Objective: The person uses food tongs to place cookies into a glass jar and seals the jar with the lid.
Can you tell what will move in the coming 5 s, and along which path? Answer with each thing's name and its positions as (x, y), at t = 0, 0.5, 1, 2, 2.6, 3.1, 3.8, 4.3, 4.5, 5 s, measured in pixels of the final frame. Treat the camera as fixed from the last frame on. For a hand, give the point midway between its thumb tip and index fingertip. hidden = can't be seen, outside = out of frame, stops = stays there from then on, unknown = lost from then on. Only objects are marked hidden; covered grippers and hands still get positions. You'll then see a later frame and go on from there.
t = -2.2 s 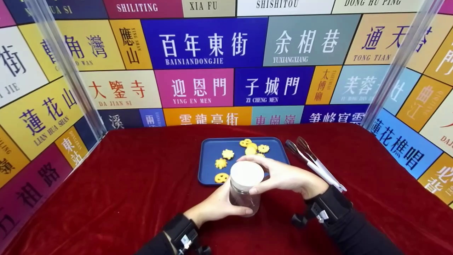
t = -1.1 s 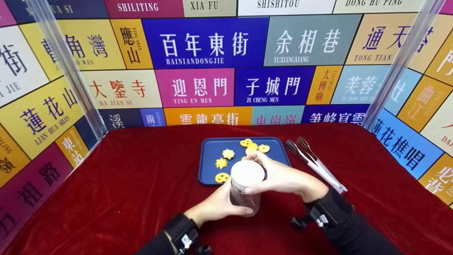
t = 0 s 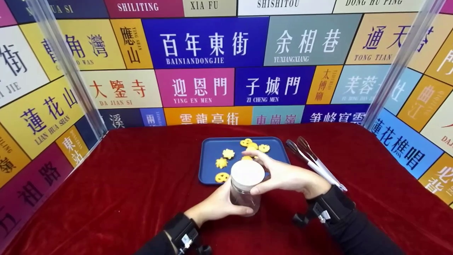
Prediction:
white round jar lid: (248, 174) (248, 173) (248, 173) (247, 174) (249, 167) (261, 153) (273, 155) (276, 190) (276, 195) (281, 202)
right hand: (250, 169) (250, 171) (250, 172) (250, 172) (250, 165) (260, 150) (272, 154) (278, 191) (280, 196) (282, 203)

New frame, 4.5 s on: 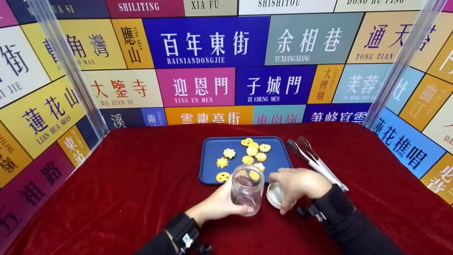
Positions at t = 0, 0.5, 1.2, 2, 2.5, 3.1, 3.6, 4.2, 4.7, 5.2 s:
metal tongs with white handles: (317, 164) (317, 164) (317, 164) (316, 162) (316, 157) (295, 150) (288, 155) (291, 154) (294, 148) (298, 134)
yellow butter cookie: (265, 147) (265, 147) (265, 147) (265, 147) (265, 147) (265, 147) (265, 147) (267, 146) (271, 139) (270, 124)
right hand: (281, 195) (283, 203) (304, 153) (319, 164) (319, 158) (297, 151) (291, 157) (293, 156) (297, 149) (301, 135)

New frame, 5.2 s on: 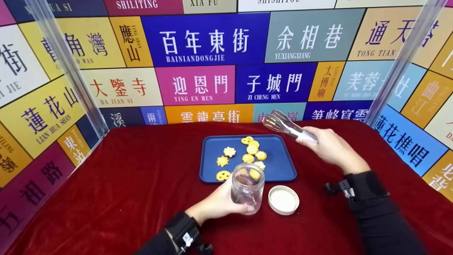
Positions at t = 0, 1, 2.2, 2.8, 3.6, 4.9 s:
metal tongs with white handles: (298, 132) (287, 152) (288, 163) (288, 162) (285, 162) (279, 168)
yellow butter cookie: (270, 122) (251, 150) (247, 181) (249, 202) stops
right hand: (301, 134) (294, 154) (293, 164) (293, 162) (294, 165) (289, 171)

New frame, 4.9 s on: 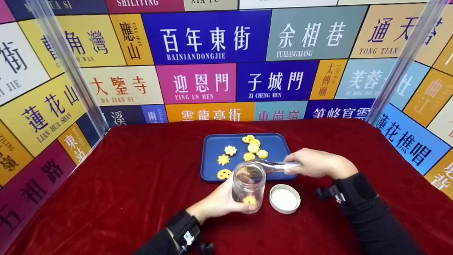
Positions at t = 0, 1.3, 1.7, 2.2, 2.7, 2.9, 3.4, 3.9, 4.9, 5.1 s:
metal tongs with white handles: (280, 167) (294, 138) (292, 146) (289, 153) (290, 156) (290, 157) (291, 146) (295, 148) (285, 163) (285, 164)
yellow butter cookie: (253, 171) (255, 132) (250, 147) (247, 156) (248, 160) (248, 161) (250, 198) stops
right hand: (290, 169) (305, 142) (303, 152) (299, 156) (298, 159) (298, 159) (297, 150) (299, 151) (290, 167) (292, 170)

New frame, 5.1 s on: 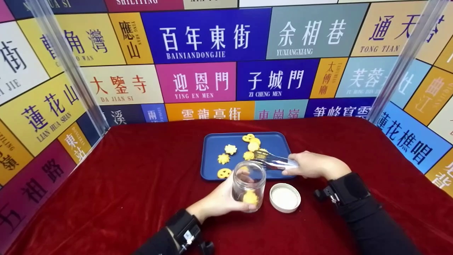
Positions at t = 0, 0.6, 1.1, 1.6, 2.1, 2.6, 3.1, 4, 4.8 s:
metal tongs with white handles: (285, 163) (291, 159) (296, 153) (298, 146) (291, 148) (288, 160) (289, 161) (287, 150) (282, 149)
pale yellow flower-shaped cookie: (258, 163) (265, 160) (267, 150) (265, 140) (253, 144) (247, 162) (248, 164) (242, 195) (242, 195)
right hand: (292, 169) (300, 165) (303, 158) (304, 152) (301, 156) (300, 166) (299, 168) (297, 157) (284, 150)

